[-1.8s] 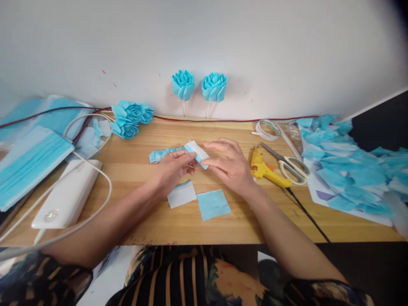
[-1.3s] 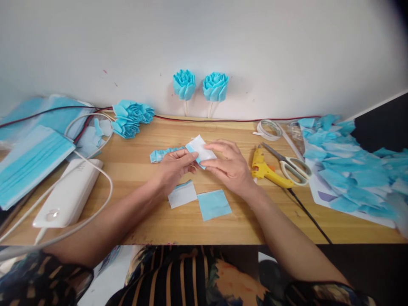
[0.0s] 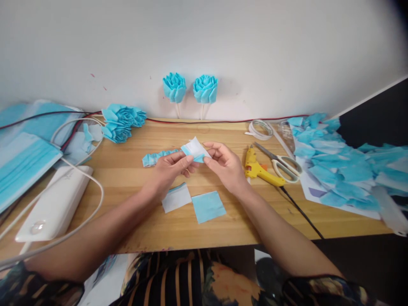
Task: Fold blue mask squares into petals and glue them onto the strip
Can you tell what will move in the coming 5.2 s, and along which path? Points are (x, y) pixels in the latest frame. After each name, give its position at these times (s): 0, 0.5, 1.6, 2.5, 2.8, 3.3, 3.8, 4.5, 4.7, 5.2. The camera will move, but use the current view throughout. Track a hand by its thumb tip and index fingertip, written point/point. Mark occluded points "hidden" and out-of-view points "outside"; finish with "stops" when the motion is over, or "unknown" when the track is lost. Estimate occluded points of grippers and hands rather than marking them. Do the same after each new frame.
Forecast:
blue and white mask square: (196, 151) (195, 155) (192, 155) (199, 158) (199, 158) (199, 159) (192, 153) (195, 159) (196, 151) (198, 151)
yellow hot glue gun: (257, 169) (257, 169) (258, 168) (256, 183) (251, 184) (248, 186) (264, 165) (272, 170) stops
left hand: (195, 157)/(195, 165) (196, 162)/(191, 169) (195, 162)/(191, 167) (203, 169)/(194, 175) (202, 170)/(196, 176) (202, 169)/(196, 176) (195, 159)/(191, 164) (198, 164)/(192, 170) (194, 156)/(192, 161) (196, 163)/(192, 170)
right hand: (203, 158)/(203, 146) (207, 156)/(201, 143) (271, 180)/(256, 159) (250, 187)/(236, 188) (244, 189)/(229, 173) (236, 191)/(229, 169) (271, 173)/(268, 151) (203, 165)/(191, 135) (200, 159)/(193, 129) (198, 158)/(195, 135)

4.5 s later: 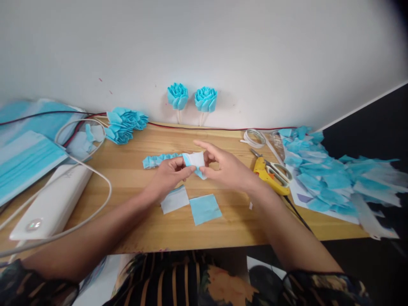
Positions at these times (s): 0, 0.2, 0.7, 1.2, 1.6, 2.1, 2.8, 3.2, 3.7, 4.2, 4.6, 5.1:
blue and white mask square: (195, 162) (196, 155) (198, 156) (197, 162) (198, 168) (194, 170) (194, 170) (193, 170) (193, 167) (193, 169) (194, 168) (191, 168)
left hand: (198, 167)/(191, 173) (195, 159)/(192, 165) (196, 167)/(192, 173) (195, 166)/(192, 175) (196, 167)/(191, 179) (191, 163)/(188, 175) (191, 164)/(186, 177) (193, 161)/(187, 177) (191, 159)/(185, 173) (193, 159)/(187, 175) (196, 163)/(188, 178) (192, 160)/(190, 169)
right hand: (203, 168)/(192, 140) (200, 163)/(194, 135) (198, 162)/(195, 140) (201, 158)/(195, 149) (201, 159)/(200, 159) (204, 162)/(200, 164) (202, 164)/(198, 166) (202, 164)/(197, 168) (204, 157)/(198, 146) (200, 161)/(198, 160) (202, 160)/(199, 160) (201, 163)/(194, 165)

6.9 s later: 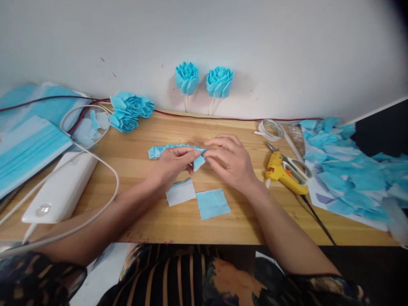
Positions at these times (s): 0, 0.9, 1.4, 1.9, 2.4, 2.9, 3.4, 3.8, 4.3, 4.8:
blue and white mask square: (199, 159) (203, 156) (203, 159) (201, 151) (204, 154) (209, 159) (207, 160) (203, 153) (206, 159) (206, 157)
yellow hot glue gun: (280, 173) (280, 173) (280, 173) (279, 170) (288, 177) (259, 176) (251, 179) (275, 174) (289, 186) (289, 186)
left hand: (202, 151)/(201, 159) (200, 149)/(200, 158) (204, 157)/(200, 160) (200, 148)/(198, 150) (202, 150)/(200, 153) (207, 155)/(204, 160) (206, 156)/(202, 160) (201, 150)/(195, 155) (207, 156)/(202, 160) (204, 151)/(203, 157)
right hand: (209, 155)/(204, 158) (203, 159)/(202, 136) (205, 161)/(201, 137) (289, 183)/(277, 160) (274, 179)/(265, 176) (250, 174)/(236, 177) (237, 183)/(231, 166) (279, 185)/(278, 160) (213, 162)/(215, 130) (207, 156)/(207, 132)

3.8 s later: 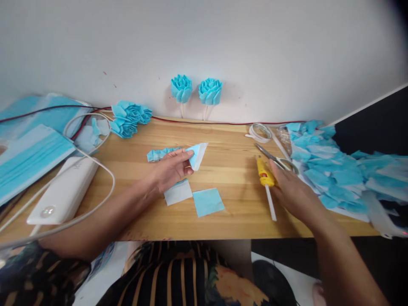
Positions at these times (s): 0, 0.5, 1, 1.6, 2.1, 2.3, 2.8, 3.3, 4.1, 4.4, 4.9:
yellow hot glue gun: (265, 173) (274, 181) stops
right hand: (269, 183)/(266, 160) (206, 162)/(208, 134) (202, 157)/(201, 136) (201, 160)/(200, 137) (202, 160)/(200, 138) (201, 162)/(199, 139) (199, 163)/(197, 141) (208, 154)/(204, 138) (212, 148)/(207, 139) (204, 155)/(201, 139) (204, 159)/(202, 139)

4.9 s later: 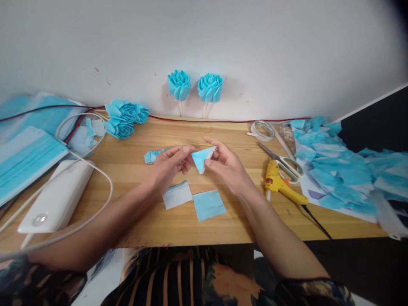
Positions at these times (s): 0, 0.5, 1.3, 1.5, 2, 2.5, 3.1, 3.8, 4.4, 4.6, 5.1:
blue and white mask square: (201, 158) (196, 154) (194, 150) (195, 150) (198, 151) (195, 153) (194, 152) (205, 163) (206, 166) (207, 167) (202, 159)
yellow hot glue gun: (278, 183) (278, 183) (278, 183) (278, 183) (278, 183) (278, 183) (279, 181) (268, 183) (255, 183) (255, 183) (250, 188)
left hand: (192, 150)/(195, 155) (194, 155)/(189, 160) (194, 154)/(189, 160) (195, 155)/(190, 160) (197, 156)/(192, 162) (197, 161)/(191, 166) (196, 162)/(190, 167) (206, 172)/(199, 172) (206, 173)/(199, 175) (206, 174)/(199, 175) (203, 166)/(195, 173)
right hand: (204, 161)/(202, 139) (209, 156)/(208, 135) (199, 161)/(195, 162) (200, 160)/(199, 160) (201, 158)/(207, 150) (204, 158)/(206, 144) (294, 196)/(284, 174) (257, 186)/(242, 168) (243, 188)/(229, 173) (242, 189)/(228, 172) (244, 191)/(237, 163)

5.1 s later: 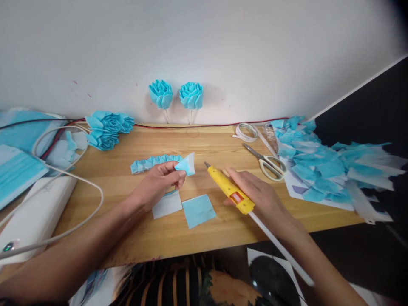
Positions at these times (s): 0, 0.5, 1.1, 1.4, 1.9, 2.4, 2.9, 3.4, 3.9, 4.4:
blue and white mask square: (187, 165) (184, 161) (188, 159) (185, 163) (186, 170) (188, 169) (187, 166) (188, 167) (190, 170) (191, 172)
yellow hot glue gun: (232, 190) (244, 173) (244, 173) (244, 173) (244, 173) (244, 173) (244, 173) (250, 170) (248, 181) (235, 178)
left hand: (188, 172)/(181, 179) (187, 169)/(179, 175) (184, 165)/(182, 166) (187, 171)/(183, 172) (189, 176)/(182, 180) (187, 169)/(185, 179) (183, 166)/(184, 175) (184, 167)/(184, 175) (188, 169)/(188, 181) (190, 171)/(189, 183)
right hand: (230, 193)/(222, 166) (232, 173)/(226, 148) (192, 165)/(186, 140) (190, 170)/(182, 145) (190, 166)/(186, 151) (193, 164)/(188, 152) (220, 152)/(213, 136) (259, 182)/(247, 164) (242, 182)/(233, 162) (228, 181)/(219, 161)

